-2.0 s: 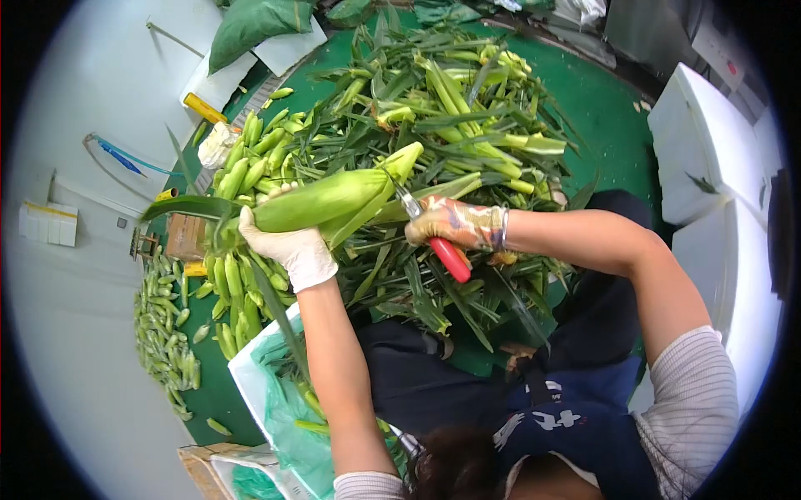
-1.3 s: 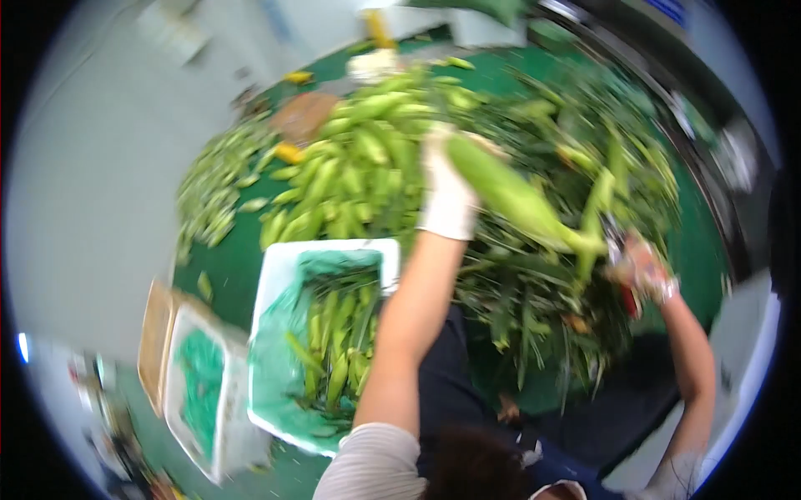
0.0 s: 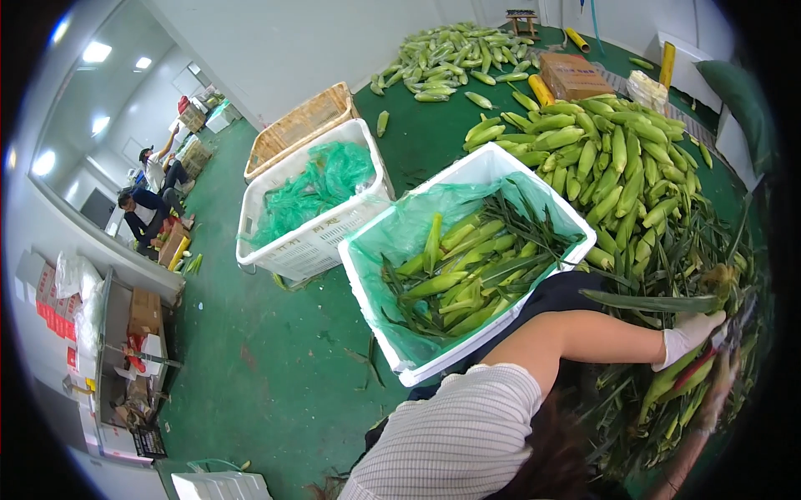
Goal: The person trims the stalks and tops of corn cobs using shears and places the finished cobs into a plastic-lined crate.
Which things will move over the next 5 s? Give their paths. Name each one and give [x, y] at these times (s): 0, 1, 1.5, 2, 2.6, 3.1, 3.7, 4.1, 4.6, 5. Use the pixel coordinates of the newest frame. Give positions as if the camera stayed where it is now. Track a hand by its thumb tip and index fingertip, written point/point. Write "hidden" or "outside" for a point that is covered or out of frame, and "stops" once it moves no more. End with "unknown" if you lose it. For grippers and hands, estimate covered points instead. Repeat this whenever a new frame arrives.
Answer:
red-handled shears: [723, 340] [718, 409] [695, 377] [719, 413] [670, 365] [674, 401] [680, 405] [684, 410] [672, 411] hidden
green corn cob: [678, 360] [701, 301] [693, 291] [655, 231] [696, 321] [688, 342] [676, 358] [588, 158] hidden hidden
left hand: [722, 311]/[713, 312] [725, 220]/[722, 250] [712, 213]/[710, 229] [657, 156]/[665, 176] [707, 334]/[713, 310] [668, 349]/[691, 330] [667, 365]/[678, 371] [587, 137]/[586, 139] [575, 111]/[580, 124] [387, 253]/[387, 259]
right hand: [726, 352]/[730, 338] [718, 405]/[722, 385] [684, 370]/[707, 365] [718, 397]/[725, 402] [655, 365]/[680, 359] [662, 408]/[680, 389] [658, 417]/[672, 393] [672, 406]/[676, 402] [656, 405]/[684, 392] unknown

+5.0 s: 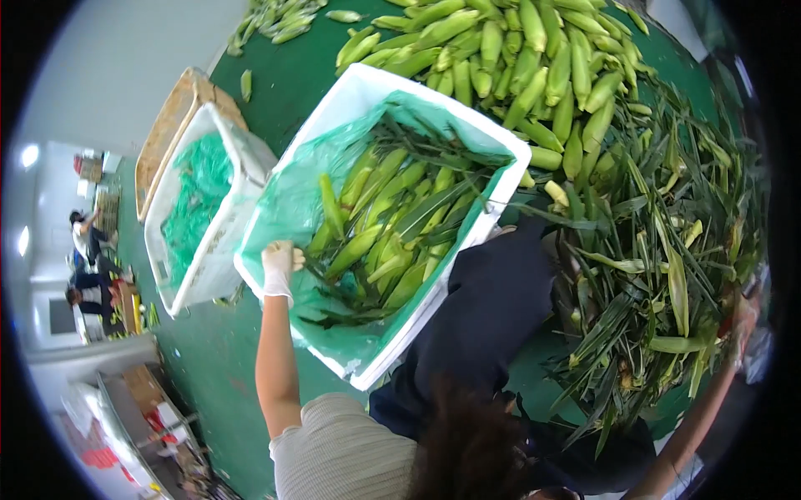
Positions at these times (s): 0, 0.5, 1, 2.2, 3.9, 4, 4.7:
red-handled shears: [738, 312] [647, 345] [630, 354] [711, 271] hidden hidden [636, 360]
plastic crate heaped with husks: hidden hidden hidden [571, 274] [575, 277] [568, 281] [590, 323]
left hand: [289, 240]/[293, 245] [354, 263]/[345, 257] [357, 271]/[343, 260] [598, 366]/[606, 347] [608, 267]/[607, 260] [604, 266]/[603, 258] [617, 271]/[631, 249]
right hand: [743, 289]/[756, 277] [632, 355]/[665, 328] [645, 335]/[640, 323] [714, 263]/[717, 249] [621, 356]/[640, 324] [619, 357]/[637, 324] [627, 376]/[650, 367]

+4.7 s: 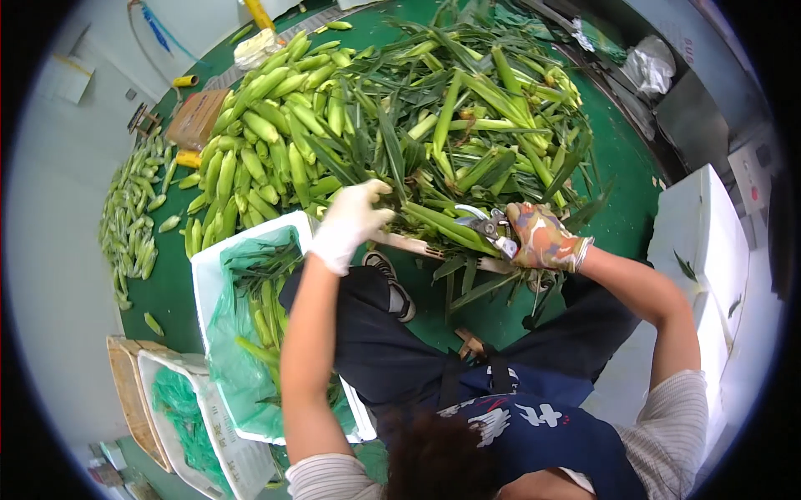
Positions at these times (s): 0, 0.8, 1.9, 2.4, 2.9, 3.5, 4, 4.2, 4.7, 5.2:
red-handled shears: [496, 231] hidden [493, 171] [516, 143] [493, 160] [458, 98] [503, 140] [502, 138] [540, 133] [512, 158]
green corn cob: hidden [309, 355] [443, 129] [468, 105] [446, 170] [435, 170] [461, 132] [458, 135] [430, 158] [421, 156]
left hand: [386, 217]/[386, 195] [312, 367]/[297, 361] [431, 145]/[430, 119] [436, 125]/[449, 105] [424, 110]/[417, 110] [380, 96]/[385, 94] [425, 115]/[428, 118] [444, 125]/[440, 127] [443, 134]/[423, 129] [468, 179]/[450, 159]
right hand: [503, 246]/[516, 220] [560, 148]/[558, 129] [485, 191]/[497, 174] [484, 159]/[496, 142] [484, 157]/[490, 129] [445, 100]/[434, 88] [496, 131]/[477, 126] [502, 126]/[483, 122] [547, 111]/[529, 105] [489, 153]/[484, 136]

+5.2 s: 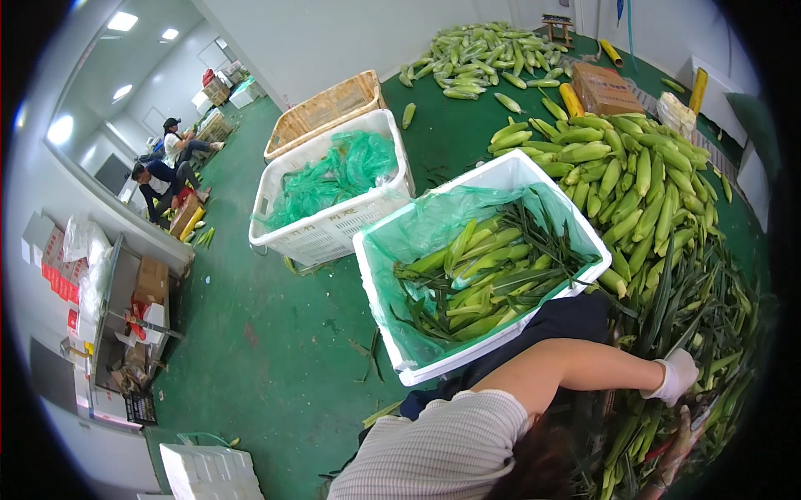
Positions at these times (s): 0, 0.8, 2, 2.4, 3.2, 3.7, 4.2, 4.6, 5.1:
red-handled shears: [682, 431] [635, 439] [662, 453] [683, 419] [652, 446] [659, 463] [650, 479] [645, 481] [640, 476]
green corn cob: [684, 358] [688, 345] [647, 386] [662, 352] [656, 227] [341, 103] hidden hidden hidden
left hand: [664, 401]/[677, 379] [673, 363]/[679, 337] [667, 406]/[676, 383] [684, 364]/[684, 357] [647, 254]/[666, 204] [384, 151]/[377, 142] [461, 292]/[460, 293] [515, 305]/[505, 294] [475, 246]/[472, 251]
right hand: [688, 412]/[696, 400] [630, 430]/[656, 420] [662, 444]/[669, 423] [680, 419]/[683, 404] [645, 438]/[671, 425] [656, 449]/[667, 441] [643, 471]/[653, 465] [645, 468]/[658, 457] [648, 451]/[662, 442]

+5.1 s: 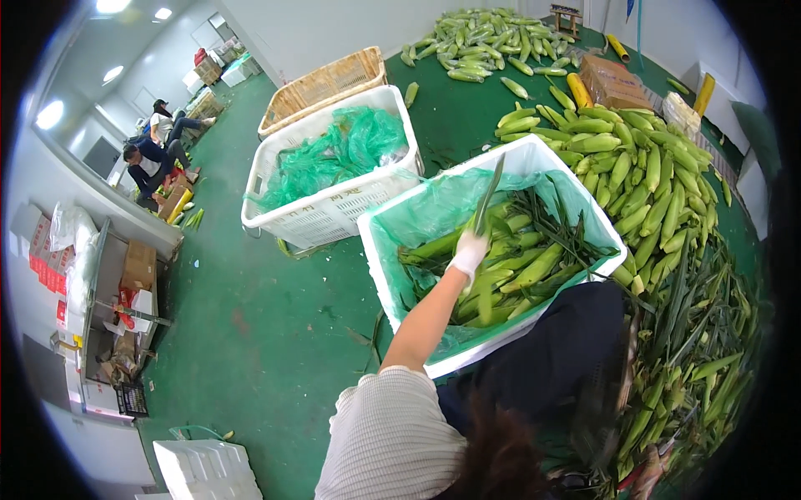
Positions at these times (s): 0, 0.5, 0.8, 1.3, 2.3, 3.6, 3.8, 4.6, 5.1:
red-handled shears: [645, 470] [656, 494] [677, 448] [683, 430] [693, 377] [673, 430] [672, 403] [680, 393] [709, 397]
green corn cob: [536, 269] [536, 269] [536, 269] [535, 266] [576, 144] [722, 300] [723, 317] [716, 327] [719, 326]
left hand: [494, 232]/[488, 236] [735, 365]/[732, 332] [602, 202]/[601, 208] [532, 275]/[526, 265] [591, 151]/[572, 119] [695, 222]/[698, 233] [695, 236]/[698, 248] [694, 245]/[692, 255] [698, 243]/[699, 250]
right hand: [654, 446]/[665, 438] [673, 471]/[686, 474] [690, 428]/[708, 432] [655, 425]/[679, 421] [683, 363]/[712, 340] [676, 415]/[690, 425] [667, 397]/[681, 406] [672, 390]/[679, 394] [704, 380]/[712, 379]

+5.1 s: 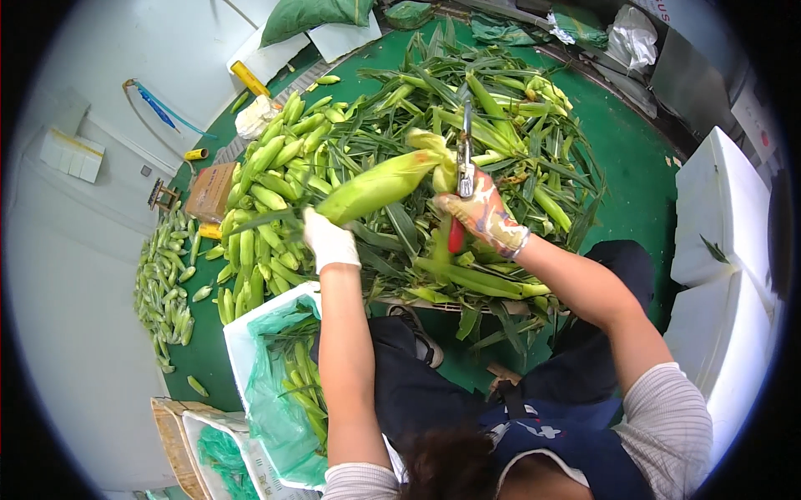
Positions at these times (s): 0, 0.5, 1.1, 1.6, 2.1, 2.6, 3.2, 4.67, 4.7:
red-handled shears: [463, 179] [437, 231] [487, 217] [479, 203] [502, 140] [451, 234] [496, 226] [510, 232] [509, 228]
green corn cob: [373, 187] [342, 179] [349, 181] [395, 203] [336, 217] [409, 205] [427, 247] hidden hidden
left hand: [298, 209]/[311, 199] [283, 209]/[298, 195] [274, 196]/[282, 189] [318, 166]/[338, 165] [273, 194]/[289, 195] [425, 192]/[411, 178] [440, 249]/[446, 221] [230, 242]/[236, 240] [236, 265]/[242, 263]
right hand: [435, 200]/[442, 177] [435, 241]/[454, 199] [473, 235]/[481, 210] [457, 232]/[463, 189] [491, 158]/[516, 130] [435, 258]/[456, 221] [490, 257]/[476, 225] [508, 241]/[505, 213] [510, 239]/[509, 210]

